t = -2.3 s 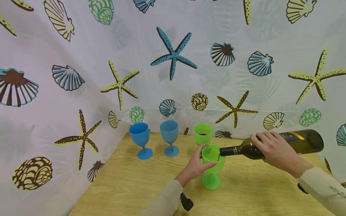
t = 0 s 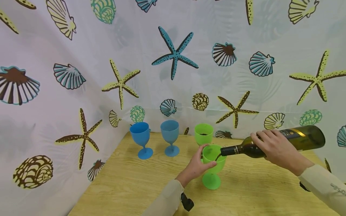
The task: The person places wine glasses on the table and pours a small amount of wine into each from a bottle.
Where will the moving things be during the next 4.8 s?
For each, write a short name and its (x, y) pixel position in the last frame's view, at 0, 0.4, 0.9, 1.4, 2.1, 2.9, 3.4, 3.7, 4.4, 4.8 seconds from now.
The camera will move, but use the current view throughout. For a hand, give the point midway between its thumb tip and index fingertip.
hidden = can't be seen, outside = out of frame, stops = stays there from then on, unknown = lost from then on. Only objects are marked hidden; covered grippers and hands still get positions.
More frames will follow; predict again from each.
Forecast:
dark green wine bottle: (275, 143) (275, 143) (274, 142) (273, 140) (273, 140) (272, 138) (272, 136) (271, 135) (269, 133) (269, 132)

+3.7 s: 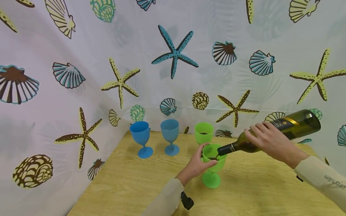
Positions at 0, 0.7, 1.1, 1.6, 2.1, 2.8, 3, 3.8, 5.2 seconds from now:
dark green wine bottle: (271, 134) (269, 132) (269, 131) (269, 130) (269, 129) (268, 133) (267, 138) (266, 152) (278, 159)
right hand: (234, 131) (233, 129) (233, 129) (232, 127) (232, 126) (231, 129) (233, 135) (233, 147) (250, 149)

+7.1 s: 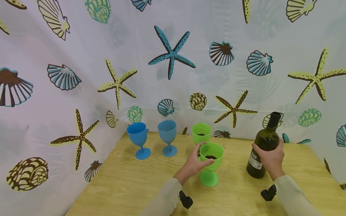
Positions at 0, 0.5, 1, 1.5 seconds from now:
dark green wine bottle: (264, 146) (261, 143) (255, 140) (253, 139)
right hand: (246, 135) (243, 133) (238, 131) (236, 129)

